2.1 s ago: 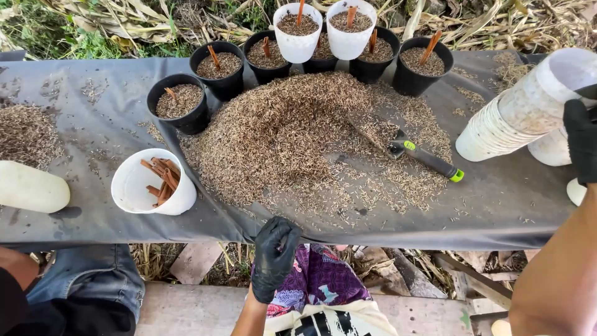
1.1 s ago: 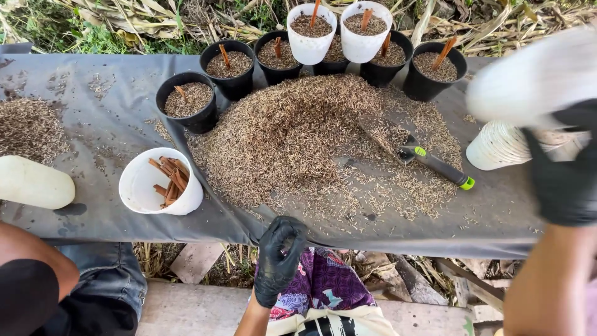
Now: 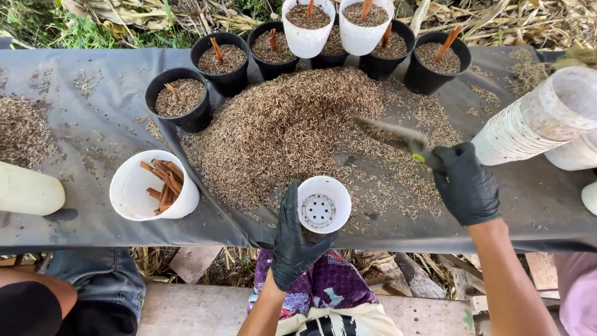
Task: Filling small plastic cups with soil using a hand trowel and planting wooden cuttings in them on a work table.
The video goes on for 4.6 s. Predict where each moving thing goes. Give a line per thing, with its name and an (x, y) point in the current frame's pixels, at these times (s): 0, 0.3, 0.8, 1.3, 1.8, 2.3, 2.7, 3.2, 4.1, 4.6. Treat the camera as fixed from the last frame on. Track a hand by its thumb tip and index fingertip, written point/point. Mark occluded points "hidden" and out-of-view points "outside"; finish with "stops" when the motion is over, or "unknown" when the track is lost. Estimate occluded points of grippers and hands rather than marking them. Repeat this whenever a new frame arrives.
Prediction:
white plastic cup: (323, 204) (324, 205) (325, 205) (325, 205) (325, 205) (324, 204) (324, 204) (321, 207) (320, 177) (301, 170)
hand trowel with black and green handle: (415, 147) (403, 155) (410, 86) (393, 81) (407, 111) (387, 131) (371, 135) (369, 139) (372, 136) (435, 106)
left hand: (335, 231)/(294, 187) (336, 230)/(294, 189) (336, 229)/(295, 188) (336, 229)/(296, 189) (336, 229)/(295, 188) (336, 228)/(296, 188) (336, 230)/(295, 187) (336, 228)/(286, 185) (343, 191)/(285, 153) (325, 192)/(263, 153)
right hand: (433, 171)/(434, 152) (421, 166)/(422, 160) (424, 81)/(432, 103) (400, 95)/(420, 101) (426, 134)/(423, 126) (399, 146)/(405, 155) (383, 142)/(385, 148) (381, 148)/(378, 143) (395, 125)/(391, 129) (462, 95)/(464, 86)

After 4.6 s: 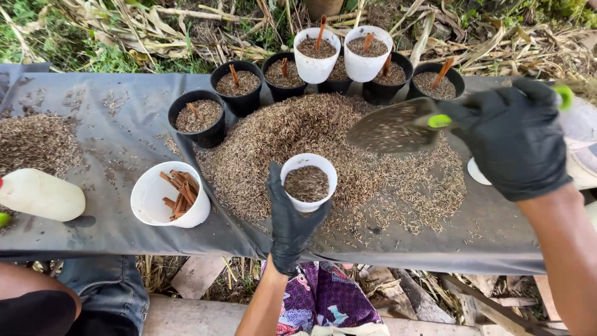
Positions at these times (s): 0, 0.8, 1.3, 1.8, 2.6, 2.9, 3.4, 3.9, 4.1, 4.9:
white plastic cup: (309, 182) (318, 211) (323, 211) (317, 206) (316, 198) (324, 195) (315, 188) (321, 191) (329, 196) (275, 204)
hand trowel with black and green handle: (429, 123) (361, 164) (351, 165) (382, 156) (365, 161) (364, 152) (423, 126) (407, 163) (401, 165) (438, 178)
left hand: (331, 203)/(275, 165) (332, 232)/(289, 193) (338, 234)/(295, 191) (333, 226)/(282, 181) (338, 215)/(282, 181) (343, 209)/(288, 176) (337, 206)/(284, 176) (340, 211)/(289, 174) (347, 223)/(308, 176) (296, 222)/(242, 190)
right hand: (455, 116)/(456, 108) (368, 166)/(392, 165) (359, 169)/(375, 164) (392, 165)/(392, 149) (375, 153)/(387, 142) (385, 131)/(388, 126) (438, 129)/(454, 120) (412, 172)/(420, 170) (409, 177)/(415, 164) (447, 181)/(465, 188)

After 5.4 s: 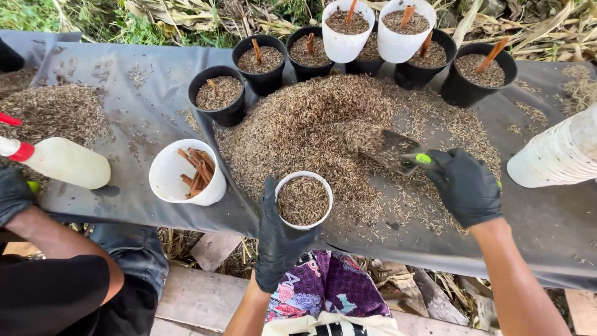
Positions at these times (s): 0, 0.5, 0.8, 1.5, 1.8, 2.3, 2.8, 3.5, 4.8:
white plastic cup: (303, 200) (326, 186) (332, 182) (346, 192) (360, 201) (347, 202) (336, 190) (344, 200) (283, 195)
hand trowel with black and green handle: (415, 157) (429, 156) (407, 169) (441, 157) (434, 154) (432, 155) (424, 159) (454, 164) (442, 157)
left hand: (321, 224)/(269, 180) (342, 207)/(296, 157) (348, 205)/(302, 155) (356, 220)/(316, 170) (368, 232)/(341, 177) (350, 234)/(325, 177) (352, 213)/(301, 162) (357, 224)/(330, 179) (303, 219)/(247, 175)
right hand: (427, 165)/(426, 157) (446, 171)/(446, 148) (429, 180)/(430, 161) (450, 168)/(452, 160) (439, 164)/(444, 152) (442, 175)/(450, 152) (445, 161)/(454, 145) (465, 172)/(470, 165) (352, 220)/(336, 219)

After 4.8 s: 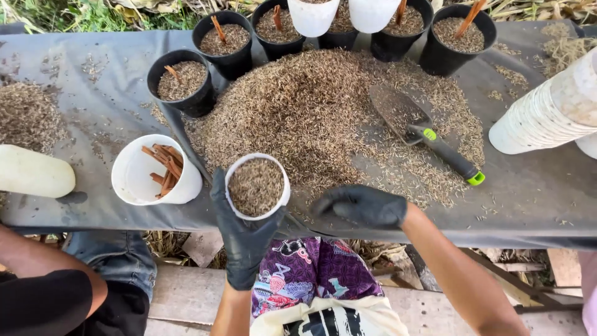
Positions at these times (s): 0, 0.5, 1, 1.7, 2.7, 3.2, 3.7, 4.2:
white plastic cup: (257, 187) (246, 187) (232, 205) (219, 214) (325, 186) (321, 188) (323, 186) (331, 191)
left hand: (282, 210)/(217, 169) (272, 209)/(209, 175) (261, 219)/(202, 188) (249, 229)/(186, 203) (338, 215)/(306, 163) (331, 220)/(325, 189) (325, 218)/(319, 202) (276, 221)/(267, 199)
right hand: (333, 206)/(317, 206) (300, 203)/(293, 197) (291, 212)/(291, 215) (282, 186)/(278, 193) (348, 193)/(345, 169) (328, 226)/(325, 193) (332, 226)/(329, 192) (379, 210)/(367, 184)

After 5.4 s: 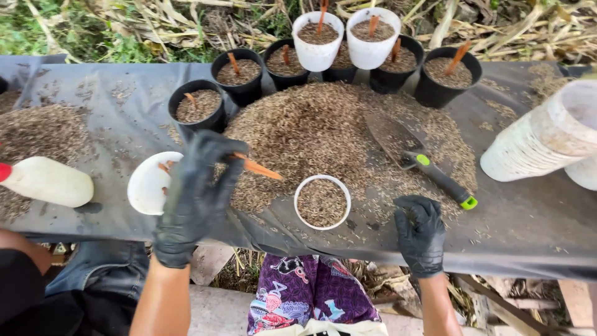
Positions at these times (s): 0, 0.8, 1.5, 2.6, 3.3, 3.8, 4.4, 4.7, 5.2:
brown wooden cutting: (257, 168) (337, 181) (388, 190) (341, 192) (338, 193) (336, 192) (329, 191) (328, 194) (327, 197)
left hand: (241, 163)/(244, 150) (341, 206)/(333, 201) (312, 251)/(315, 210) (334, 229)/(311, 180) (333, 222)/(309, 181) stops
right hand: (400, 209)/(399, 202) (330, 208)/(337, 201) (376, 183)/(374, 179) (330, 189)/(331, 187) (327, 192)/(329, 189) (325, 193)/(327, 189) (321, 197)/(321, 187) (326, 196)/(323, 188) (323, 200)/(322, 193)

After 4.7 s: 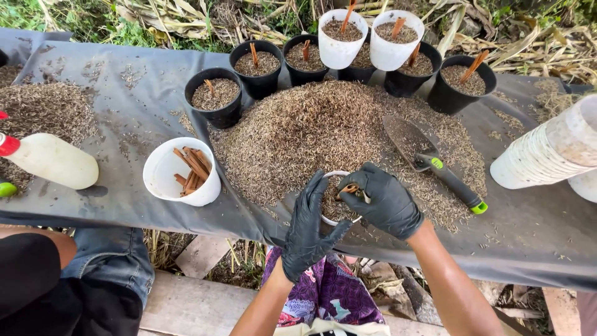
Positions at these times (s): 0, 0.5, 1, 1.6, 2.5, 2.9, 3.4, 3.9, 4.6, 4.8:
left hand: (351, 218)/(329, 177) (351, 219)/(328, 176) (351, 219)/(329, 176) (353, 220)/(328, 172) (352, 222)/(327, 175) (355, 222)/(328, 174) (353, 221)/(327, 174) (348, 228)/(340, 198) (350, 222)/(342, 185) (349, 223)/(340, 189)
right hand: (343, 192)/(340, 183) (339, 196)/(338, 189) (339, 193)/(341, 189) (335, 194)/(339, 191) (333, 198)/(339, 196) (337, 196)/(340, 195) (343, 195)/(339, 179) (349, 238)/(347, 211) (348, 228)/(346, 197) (348, 228)/(347, 197)

